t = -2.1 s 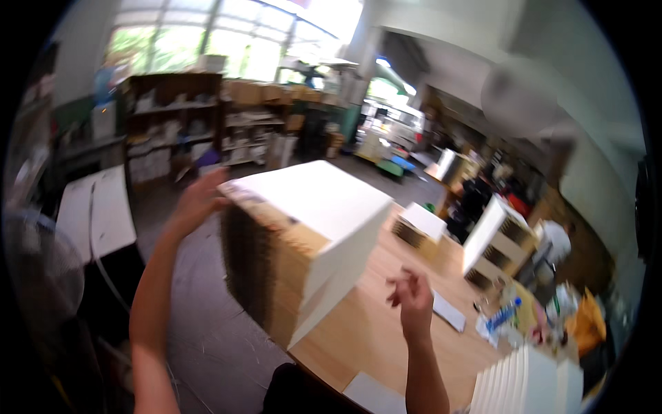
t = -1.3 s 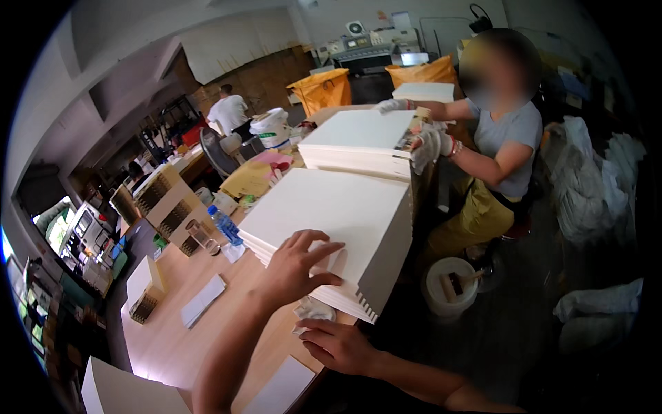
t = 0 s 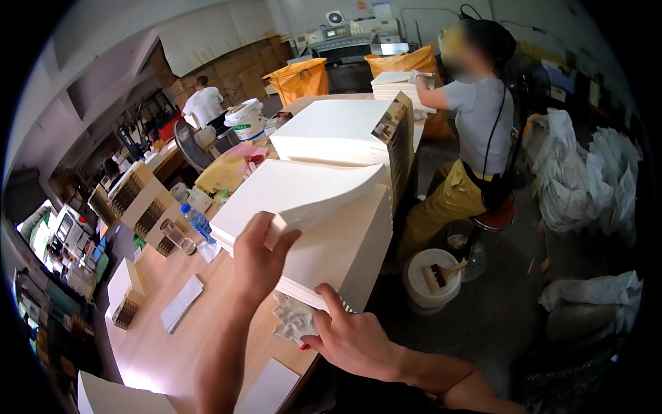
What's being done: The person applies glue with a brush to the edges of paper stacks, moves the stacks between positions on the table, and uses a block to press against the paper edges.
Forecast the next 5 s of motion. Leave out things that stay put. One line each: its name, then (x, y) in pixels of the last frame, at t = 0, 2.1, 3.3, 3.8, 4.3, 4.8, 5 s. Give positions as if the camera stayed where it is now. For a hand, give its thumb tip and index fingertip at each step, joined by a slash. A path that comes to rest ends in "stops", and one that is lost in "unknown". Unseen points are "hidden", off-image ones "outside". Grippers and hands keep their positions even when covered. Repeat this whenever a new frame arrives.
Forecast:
white paper pad: (295, 197) (231, 354) (221, 361) (219, 364) stops
printed paper spine strip: (269, 388) (269, 388) (269, 388) (269, 388) (280, 395) stops
left hand: (289, 236)/(274, 231) outside outside outside (286, 411)/(274, 408) outside/(270, 406) outside/(257, 412)
right hand: (307, 341)/(330, 326) (265, 335)/(267, 338) (267, 345)/(265, 339) (275, 353)/(283, 350) (296, 348)/(298, 348) (306, 373)/(280, 357) (309, 373)/(278, 359)

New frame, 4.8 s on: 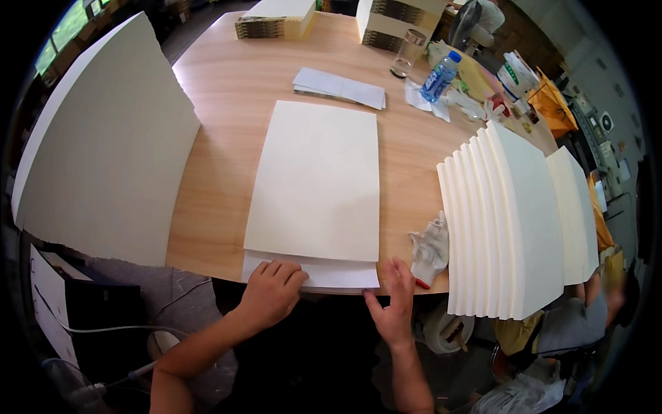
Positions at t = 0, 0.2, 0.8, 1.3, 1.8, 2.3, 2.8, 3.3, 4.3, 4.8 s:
white work glove with red cuff: (429, 249) (429, 249) (429, 249) (429, 249) (401, 251) (304, 252) (336, 250) (421, 252) outside (421, 313)
white paper pad: (319, 180) (319, 180) (319, 180) (319, 180) (319, 180) (319, 180) (319, 180) (319, 180) (158, 47) (48, 113)
printed paper spine strip: (316, 272) (318, 275) (320, 248) (326, 245) (320, 248) (343, 255) (329, 249) (317, 242) (201, 118) (55, 155)
left hand: (291, 288)/(305, 275) (272, 285)/(285, 266) (291, 238)/(273, 232) (305, 232)/(338, 215) (303, 233)/(361, 247) (340, 236)/(369, 250) (322, 232)/(362, 244) (295, 235)/(350, 222) (38, 107)/(36, 113) (32, 192)/(25, 169)
right hand: (369, 291)/(386, 261) (367, 290)/(377, 257) (362, 243)/(377, 246) (366, 241)/(375, 235) (401, 253)/(402, 249) (250, 262)/(247, 249) (286, 278)/(287, 254) (408, 264)/(414, 253) (285, 77)/(256, 76) (89, 60)/(96, 75)

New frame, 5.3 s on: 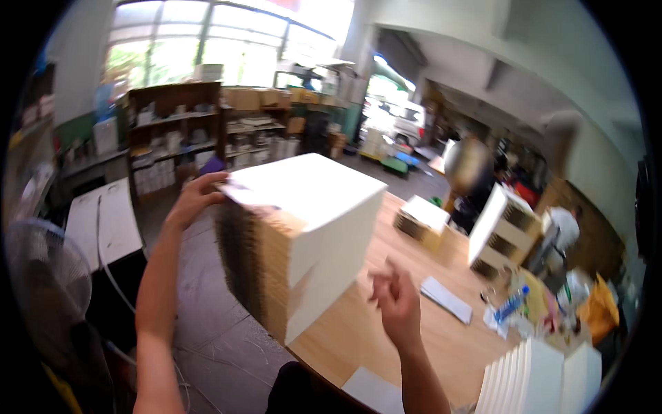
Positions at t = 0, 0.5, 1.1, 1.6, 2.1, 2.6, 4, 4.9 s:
white work glove with red cuff: (465, 413) (464, 412) outside outside outside stops
white paper pad: (307, 187) (374, 222) (374, 222) (374, 222) (374, 222) (374, 222) (374, 222) hidden
white paper pad: (543, 378) (543, 378) (545, 400) (541, 403) (549, 401) (550, 394) (457, 352) (414, 353)
left hand: (225, 195)/(227, 174) (502, 364)/(522, 356) outside outside outside outside/(537, 404) (422, 321)/(428, 334) (374, 341)/(373, 345)
right hand: (379, 282)/(387, 261) outside outside outside outside outside (479, 404)/(473, 390) (438, 395)/(435, 391)

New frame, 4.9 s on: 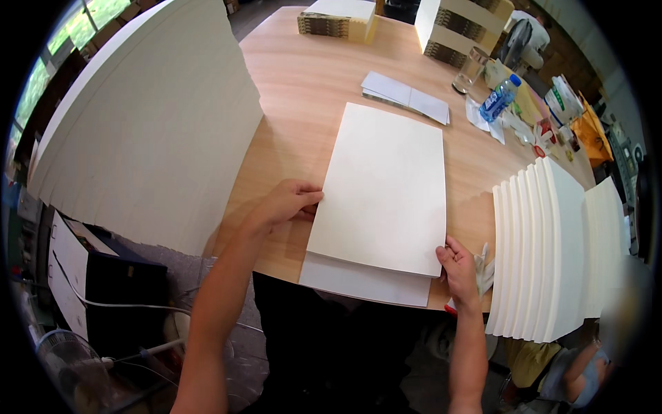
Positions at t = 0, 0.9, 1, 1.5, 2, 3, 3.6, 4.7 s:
printed paper spine strip: (364, 282) (364, 282) (364, 282) (364, 282) (364, 282) (378, 284) (379, 284) (364, 279)
left hand: (319, 190)/(324, 194) (296, 267)/(300, 242) (295, 267)/(300, 241) (300, 264)/(304, 238) (306, 265)/(313, 239) (361, 300)/(366, 287) (366, 294)/(366, 288) (291, 270)/(296, 264)
right hand: (438, 246)/(433, 237) (434, 250)/(435, 242) (433, 250)/(435, 242) (442, 252)/(440, 251) (447, 268)/(446, 272) (426, 311)/(444, 287) (420, 309)/(439, 287) (420, 300)/(421, 292)

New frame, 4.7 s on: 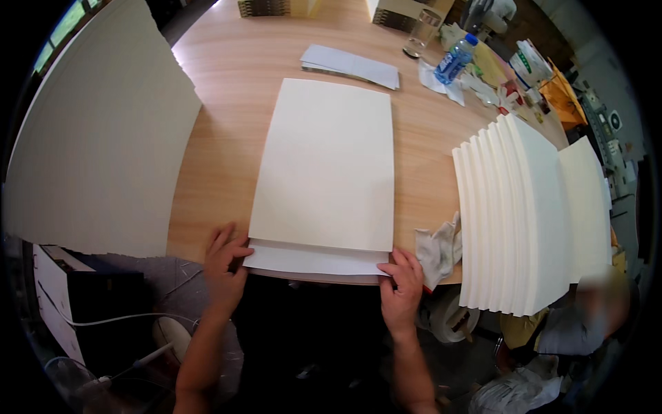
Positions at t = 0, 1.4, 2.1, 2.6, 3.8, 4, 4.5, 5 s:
white work glove with red cuff: (439, 252) (439, 252) (439, 252) (418, 246) (300, 236) (429, 241) (460, 274) (467, 286)
white paper pad: (328, 162) (328, 162) (328, 162) (328, 162) (328, 162) (328, 162) (338, 151) (339, 116)
printed paper spine strip: (319, 260) (318, 245) (333, 236) (328, 236) (334, 234) (325, 231) (332, 227) (328, 121)
left hand: (244, 258)/(247, 252) (281, 244)/(276, 228) (310, 224)/(337, 207) (315, 221)/(373, 232) (325, 206)/(377, 202) (298, 218)/(371, 199) (302, 232)/(321, 219) (304, 77)/(308, 73)
right hand: (384, 277)/(383, 268) (369, 254)/(379, 243) (389, 224)/(395, 215) (415, 254)/(419, 244) (245, 254)/(245, 237) (371, 265)/(375, 248) (436, 230)/(438, 224) (366, 144)/(343, 148)

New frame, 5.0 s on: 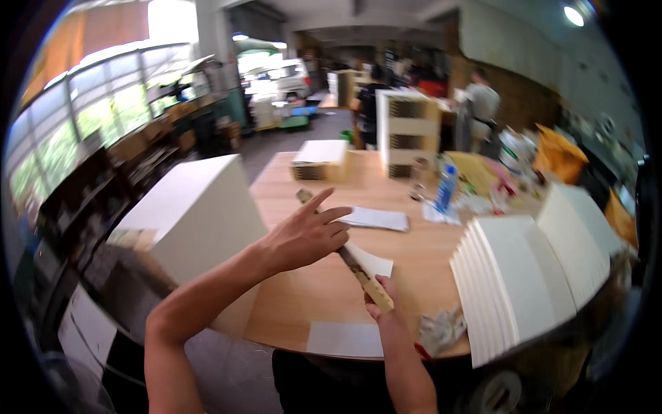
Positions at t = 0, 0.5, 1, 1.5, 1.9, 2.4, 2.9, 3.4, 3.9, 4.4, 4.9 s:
white work glove with red cuff: (441, 331) (441, 329) (441, 327) (442, 325) (455, 325) (437, 332) stops
white paper pad: (357, 256) (172, 192) (170, 197) (179, 190) (179, 190) (179, 190) (179, 190) (179, 190) (179, 190) hidden hidden
white paper pad: (524, 274) (524, 274) (524, 274) (524, 274) (524, 274) (527, 283) (530, 270) (487, 266) (373, 276) (357, 286) (360, 287)
printed paper spine strip: (350, 259) (146, 235) (140, 235) hidden hidden hidden hidden hidden hidden hidden hidden
left hand: (333, 238)/(334, 236) (115, 242)/(107, 223) (111, 244)/(108, 228) (320, 264)/(318, 239) (504, 320)/(524, 305) (501, 317)/(513, 316) (513, 297)/(520, 284) (450, 246)/(456, 235) (315, 277)/(328, 286) (313, 300)/(316, 306) (298, 319)/(296, 312)
right hand: (379, 272)/(365, 278) (198, 167)/(200, 177) (209, 189)/(214, 195) (418, 338)/(422, 329) (426, 334)/(432, 330) (452, 354)/(475, 351) (453, 353)/(476, 349) (517, 354)/(486, 339) (422, 307)/(413, 297) (404, 310)/(402, 305) (406, 309)/(401, 309)

